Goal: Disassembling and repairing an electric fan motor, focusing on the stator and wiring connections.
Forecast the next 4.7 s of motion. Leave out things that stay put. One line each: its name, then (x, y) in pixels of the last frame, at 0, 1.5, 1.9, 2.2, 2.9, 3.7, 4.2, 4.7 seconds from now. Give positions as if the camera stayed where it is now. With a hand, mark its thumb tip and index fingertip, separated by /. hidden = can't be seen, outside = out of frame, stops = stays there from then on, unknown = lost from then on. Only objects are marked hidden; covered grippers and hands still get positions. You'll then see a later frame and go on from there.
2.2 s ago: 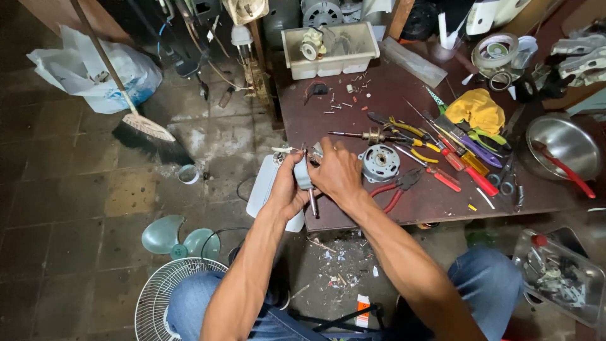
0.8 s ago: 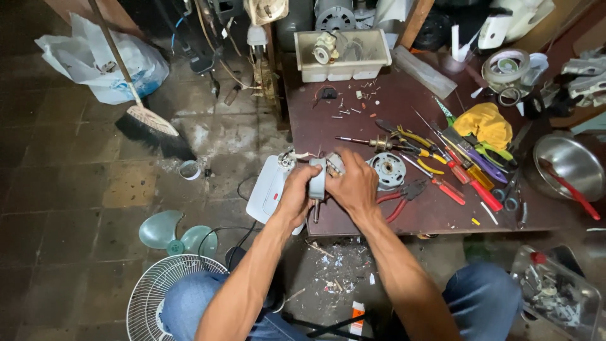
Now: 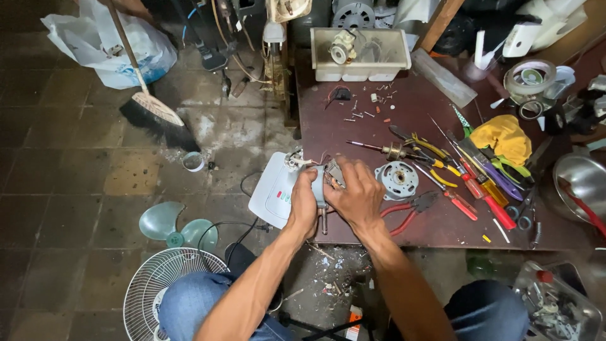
grey metal motor housing with shaft: (318, 186) (310, 180) (301, 186) (298, 191) (297, 187) (293, 187) (296, 183) (295, 181)
copper-wound motor stator: (334, 175) (330, 176) (321, 182) stops
white fan base and stand: (276, 189) (276, 189) (276, 189) (268, 193) (274, 194) (287, 208) stops
left hand: (306, 172)/(314, 171) (306, 162)/(306, 167) (292, 169)/(298, 172) (298, 169)/(300, 171) (290, 169)/(295, 169) (297, 162)/(299, 170) (299, 161)/(298, 170) (285, 162)/(292, 162)
right hand: (325, 179)/(337, 163) (315, 182)/(330, 168) (305, 187)/(320, 173) (303, 188)/(321, 181) (305, 189)/(320, 182) (307, 188)/(320, 179) (304, 187)/(318, 173) (306, 186)/(319, 178)

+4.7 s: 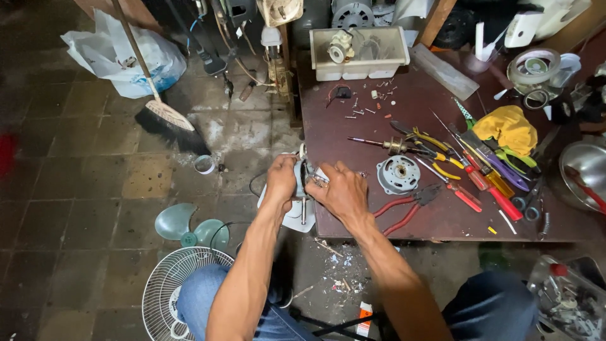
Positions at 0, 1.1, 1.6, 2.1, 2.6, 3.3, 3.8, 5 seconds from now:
grey metal motor housing with shaft: (299, 178) (296, 173) (296, 162) (295, 164) (297, 164) (295, 166) (295, 159) (294, 151)
copper-wound motor stator: (320, 177) (321, 179) (321, 178) (321, 178) (320, 177) (320, 177) (334, 181) (342, 186)
white fan base and stand: (294, 207) (293, 206) (293, 201) (292, 201) (294, 203) (293, 204) (292, 204) (274, 195)
left hand: (288, 160)/(296, 160) (299, 151)/(293, 161) (299, 143)/(290, 153) (295, 146)/(293, 156) (297, 147)/(296, 158) (301, 152)/(299, 160) (289, 132)/(292, 144) (272, 132)/(281, 138)
right hand: (307, 181)/(321, 174) (307, 183)/(322, 173) (309, 181)/(321, 172) (308, 183)/(322, 173) (307, 183)/(321, 172) (308, 183)/(320, 175) (326, 158)/(325, 160) (339, 164)/(339, 166)

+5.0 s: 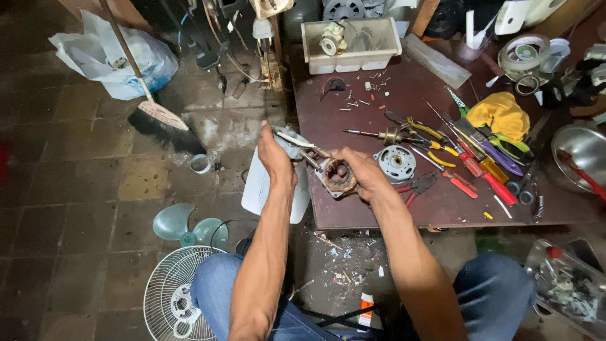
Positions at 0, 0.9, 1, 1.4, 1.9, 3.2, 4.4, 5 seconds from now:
grey metal motor housing with shaft: (288, 144) (290, 177) (290, 177) (295, 158) (304, 148) (301, 138) stops
copper-wound motor stator: (337, 176) (338, 175) (339, 175) (338, 160) (349, 144) (337, 166) (338, 162) (340, 160)
white fan base and stand: (270, 188) (290, 200) (291, 201) (288, 196) (272, 188) (276, 184) stops
left hand: (265, 124)/(275, 131) (288, 152)/(287, 160) (282, 151)/(286, 160) (278, 143)/(285, 150) (286, 150)/(289, 147) (320, 153)/(316, 147) (328, 156)/(326, 150) (329, 156)/(327, 152)
right hand: (334, 155)/(334, 157) (323, 158)/(327, 159) (321, 162)/(326, 163) (321, 144)/(327, 146) (331, 126)/(339, 127) (328, 140)/(334, 148) (341, 145)/(340, 145) (351, 150)/(345, 144)

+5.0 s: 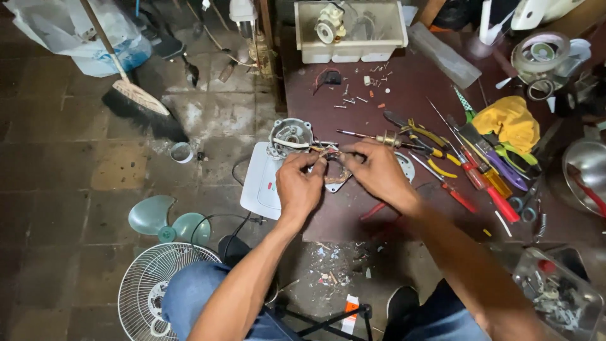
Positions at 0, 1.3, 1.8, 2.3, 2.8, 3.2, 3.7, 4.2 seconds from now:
right hand: (346, 159)/(340, 151) (334, 157)/(328, 151) (329, 150)/(323, 150) (327, 152)/(324, 151) (340, 139)/(338, 135) (332, 154)/(326, 151) (320, 152)/(324, 151) (344, 156)/(340, 148)

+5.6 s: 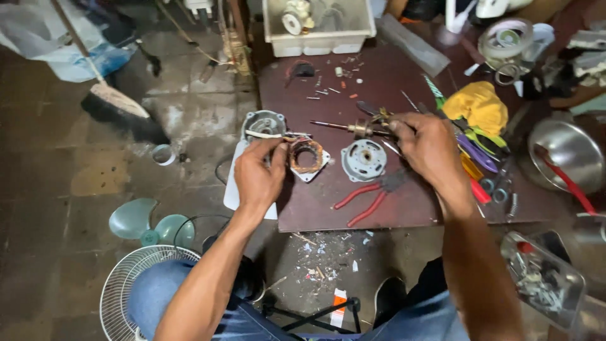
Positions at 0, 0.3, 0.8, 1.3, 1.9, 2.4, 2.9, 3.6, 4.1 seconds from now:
purple-handled brush: (475, 154) (475, 154) (475, 154) (463, 139) (468, 105) (336, 148) (354, 130) (353, 156) (322, 195)
left hand: (281, 147)/(286, 140) (281, 152)/(281, 142) (269, 170)/(272, 161) (312, 184)/(293, 147) (287, 149)/(287, 140) (293, 150)/(295, 146) stops
right hand: (391, 124)/(385, 121) (373, 172)/(369, 166) (428, 140)/(424, 131) (477, 152)/(482, 150) (474, 113)/(493, 101) (333, 142)/(333, 139) (350, 131)/(350, 125) (355, 161)/(356, 156) (326, 206)/(331, 208)

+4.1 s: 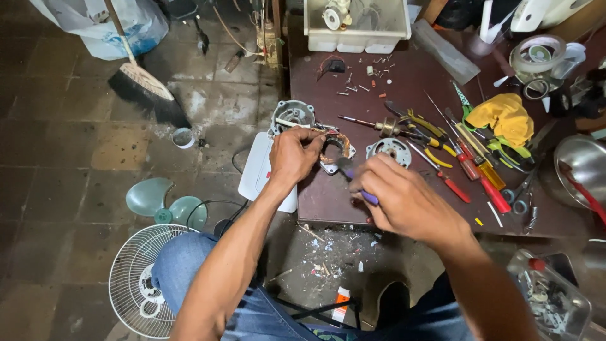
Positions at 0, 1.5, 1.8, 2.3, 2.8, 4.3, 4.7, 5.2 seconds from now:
purple-handled brush: (355, 180) (287, 185) (292, 184) (321, 194) (357, 202) (323, 119) (320, 124) (360, 127)
right hand: (357, 191)/(361, 194) (282, 217)/(286, 216) (276, 208)/(281, 210) (306, 219)/(309, 221) (359, 206)/(358, 205) (324, 127)/(328, 126) (325, 125)/(325, 121) (343, 124)/(348, 116)

